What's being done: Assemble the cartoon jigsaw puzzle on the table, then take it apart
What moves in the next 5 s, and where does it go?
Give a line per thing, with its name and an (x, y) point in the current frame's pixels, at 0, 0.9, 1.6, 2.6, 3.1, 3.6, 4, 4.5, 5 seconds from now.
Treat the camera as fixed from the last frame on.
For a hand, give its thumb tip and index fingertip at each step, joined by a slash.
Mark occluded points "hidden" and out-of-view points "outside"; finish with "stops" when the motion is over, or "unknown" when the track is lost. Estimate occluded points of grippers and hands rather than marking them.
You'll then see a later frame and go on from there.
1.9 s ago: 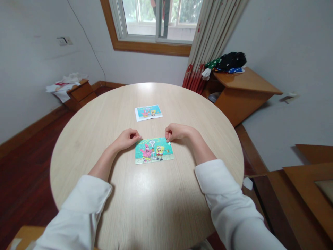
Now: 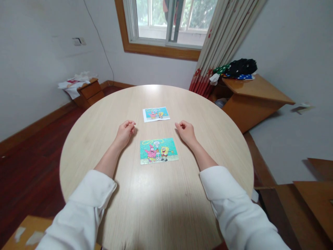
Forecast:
SpongeBob jigsaw puzzle: (159, 151) hidden (161, 140) (160, 137) stops
left hand: (136, 123)/(134, 125) (140, 126)/(137, 128) (148, 135)/(143, 135) (159, 139)/(152, 129) (159, 139)/(153, 131) (160, 140)/(159, 131) (160, 139)/(158, 131) (154, 137)/(146, 129) (155, 136)/(146, 129)

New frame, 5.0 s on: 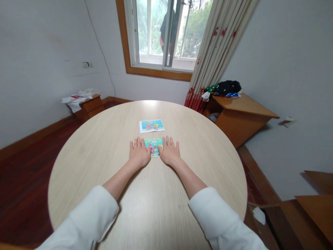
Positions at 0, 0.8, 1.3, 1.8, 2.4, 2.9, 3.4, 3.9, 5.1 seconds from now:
left hand: (149, 146)/(142, 139) (149, 147)/(145, 139) (150, 146)/(145, 139) (143, 144)/(137, 138) (148, 146)/(141, 139) (154, 150)/(150, 141) (155, 152)/(154, 143) (154, 153)/(159, 148) (153, 149)/(150, 142)
right hand: (159, 145)/(164, 138) (152, 149)/(152, 141) (163, 144)/(165, 137) (172, 143)/(168, 137) (161, 145)/(165, 137) unknown

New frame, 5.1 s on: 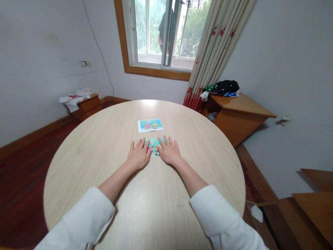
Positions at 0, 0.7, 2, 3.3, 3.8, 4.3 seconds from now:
left hand: (151, 149)/(149, 141) (149, 147)/(145, 140) (144, 145)/(138, 139) (138, 140)/(139, 145) (136, 141)/(138, 148) unknown
right hand: (157, 146)/(159, 138) (158, 145)/(161, 137) (161, 144)/(169, 137) (169, 139)/(169, 141) stops

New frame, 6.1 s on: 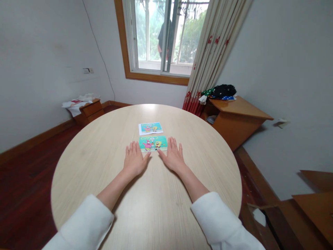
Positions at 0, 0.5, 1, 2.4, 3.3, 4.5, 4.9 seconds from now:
left hand: (148, 152)/(136, 143) (149, 157)/(134, 147) (147, 158)/(135, 149) (145, 156)/(136, 148) (143, 144)/(141, 144) (141, 146)/(141, 146) (141, 146)/(142, 147)
right hand: (159, 149)/(169, 138) (161, 153)/(173, 144) (162, 154)/(173, 146) (164, 152)/(171, 145) (165, 141)/(166, 139) stops

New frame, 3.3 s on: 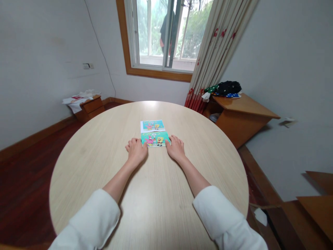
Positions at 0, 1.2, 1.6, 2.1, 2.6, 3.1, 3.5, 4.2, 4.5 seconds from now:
SpongeBob jigsaw puzzle: (155, 140) (155, 140) (155, 139) (156, 140) (157, 140) (160, 146) (163, 146) (162, 149) (162, 150)
left hand: (145, 143)/(142, 143) (142, 145)/(143, 145) (142, 145)/(143, 146) (142, 145)/(143, 145) (143, 145)/(143, 143) (141, 144)/(141, 138) (139, 141)/(140, 137) (137, 139)/(139, 138) (136, 139)/(139, 138)
right hand: (167, 140)/(168, 138) (168, 140)/(167, 138) (168, 139)/(167, 137) (167, 142)/(168, 137) (158, 148)/(161, 140) (164, 148)/(159, 147) (166, 146)/(165, 149) (166, 150)/(162, 149) (168, 150)/(159, 147)

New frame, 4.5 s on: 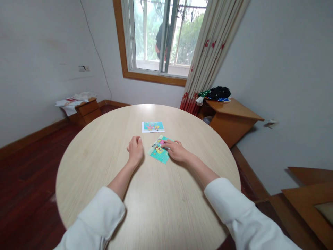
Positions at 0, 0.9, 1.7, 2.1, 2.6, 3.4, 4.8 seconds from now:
left hand: (139, 139)/(141, 138) (139, 139)/(143, 140) (164, 159)/(165, 155) (160, 154)/(160, 155) (152, 148)/(152, 148) (146, 151)/(149, 150) (147, 149)/(148, 150)
right hand: (169, 149)/(160, 147) (164, 156)/(156, 154) (169, 142)/(165, 142) (170, 141)/(166, 141) (177, 156)/(169, 153) (184, 161)/(178, 158) (182, 161)/(183, 161)

